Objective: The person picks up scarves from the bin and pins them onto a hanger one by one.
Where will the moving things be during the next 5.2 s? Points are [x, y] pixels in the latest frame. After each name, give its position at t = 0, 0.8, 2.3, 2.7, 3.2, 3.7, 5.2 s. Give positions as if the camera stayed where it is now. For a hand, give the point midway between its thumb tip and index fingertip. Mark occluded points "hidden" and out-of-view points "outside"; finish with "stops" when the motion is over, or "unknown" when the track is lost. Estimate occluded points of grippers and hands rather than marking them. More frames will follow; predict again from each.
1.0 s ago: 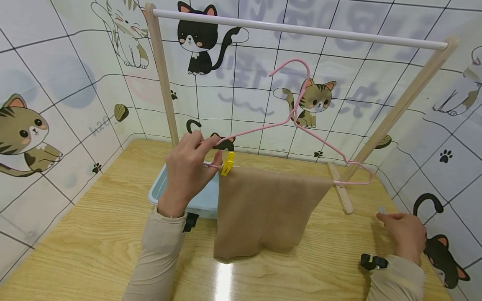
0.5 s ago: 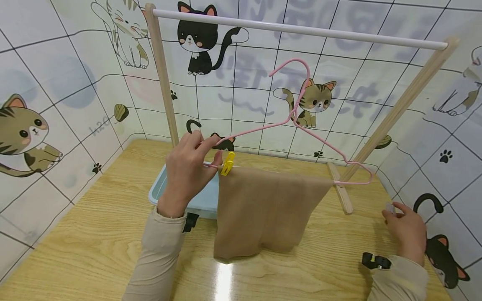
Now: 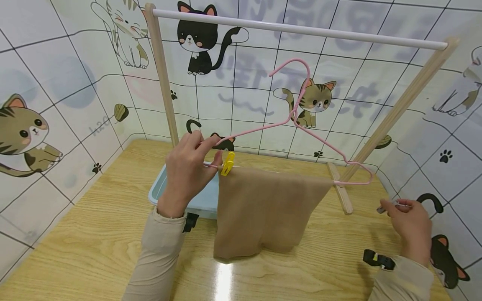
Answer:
gray clothespin: [390, 207] [403, 186] [394, 168] [377, 168] [355, 171] [343, 174] [330, 180]
right hand: [398, 200] [410, 182] [402, 168] [387, 171] [367, 173] [356, 174] [339, 179]

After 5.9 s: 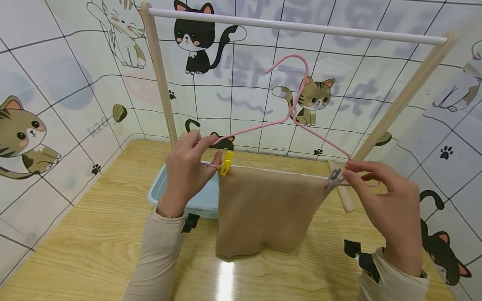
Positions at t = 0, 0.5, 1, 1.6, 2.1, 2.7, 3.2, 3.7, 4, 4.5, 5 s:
pink wire hanger: [291, 121] [290, 121] [291, 122] [288, 122] [296, 118] [296, 111] [300, 100] [299, 93] [299, 83] [302, 75] [306, 67]
tan scarf: [267, 209] [266, 210] [265, 209] [264, 210] [273, 207] [273, 199] [277, 189] [276, 182] [274, 173] [272, 161] [274, 152]
gray clothespin: [333, 179] [332, 180] [333, 183] [331, 180] [342, 177] [343, 171] [346, 162] [341, 153] [339, 144] [335, 136] [334, 129]
yellow clothespin: [227, 163] [226, 163] [225, 164] [223, 163] [231, 157] [233, 148] [238, 136] [237, 128] [235, 120] [239, 104] [245, 95]
left hand: [220, 145] [219, 146] [221, 146] [219, 145] [216, 146] [164, 105] [166, 99] [174, 109] stops
right hand: [349, 169] [359, 168] [342, 174] [342, 177] [357, 176] [358, 170] [360, 161] [354, 151] [352, 143] [348, 134] [347, 129]

